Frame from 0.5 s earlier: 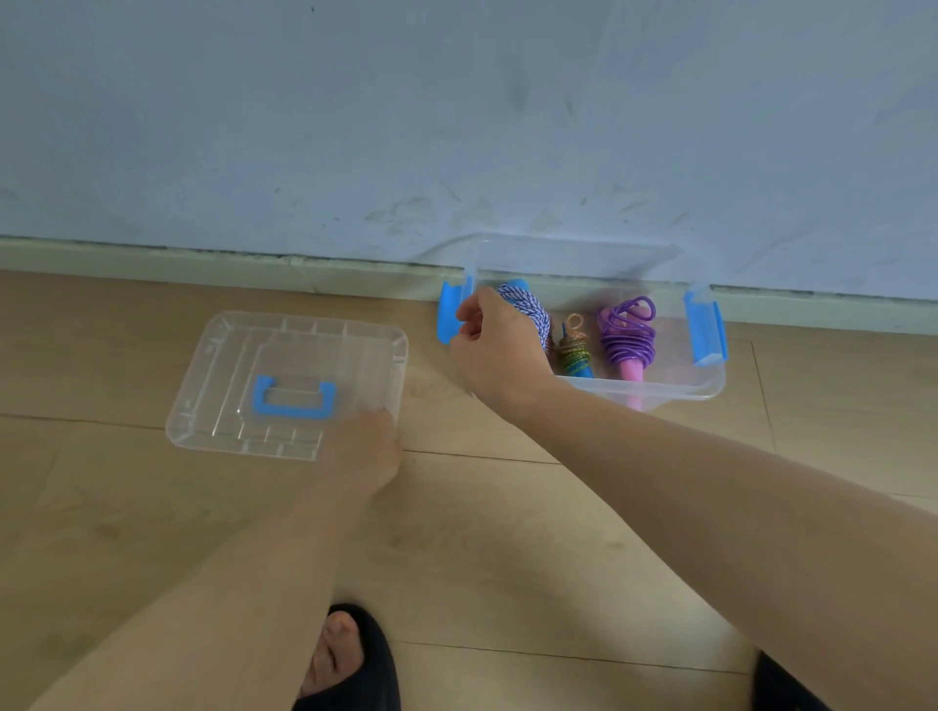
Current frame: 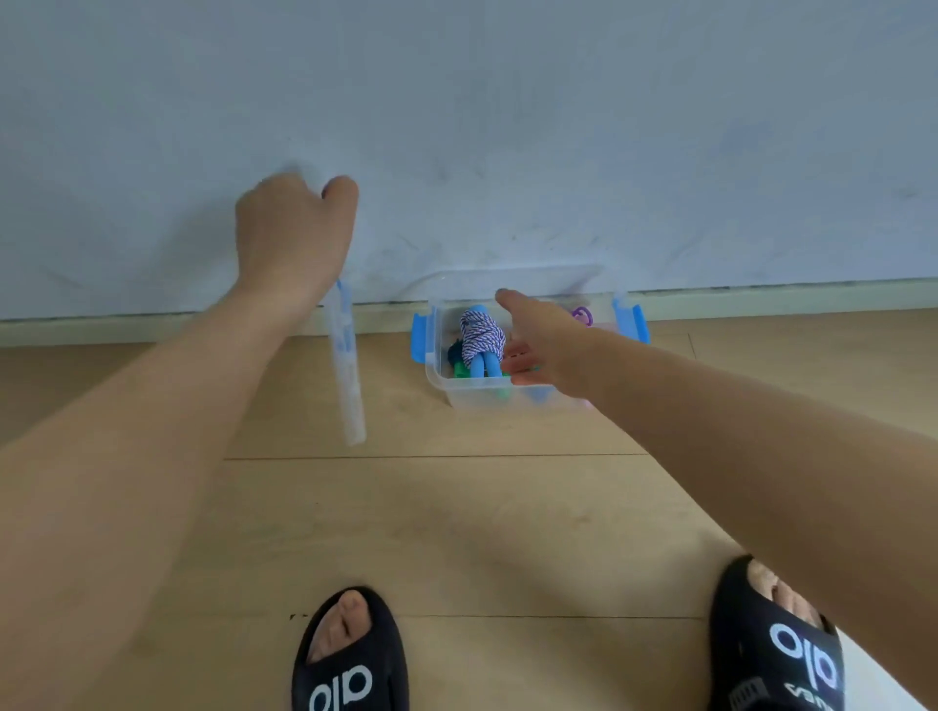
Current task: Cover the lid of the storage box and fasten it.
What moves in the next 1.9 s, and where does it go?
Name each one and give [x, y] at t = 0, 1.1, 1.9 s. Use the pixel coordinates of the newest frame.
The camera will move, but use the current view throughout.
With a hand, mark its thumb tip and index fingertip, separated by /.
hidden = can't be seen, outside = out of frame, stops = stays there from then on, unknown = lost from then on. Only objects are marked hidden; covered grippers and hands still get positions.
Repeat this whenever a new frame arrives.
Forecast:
clear plastic lid with blue handle: [344, 352] [529, 325] [532, 334]
left hand: [330, 184]/[317, 233] [431, 324]/[420, 370] [443, 333]/[428, 353]
right hand: [495, 300]/[502, 329] [624, 308]/[630, 298] [624, 315]/[630, 315]

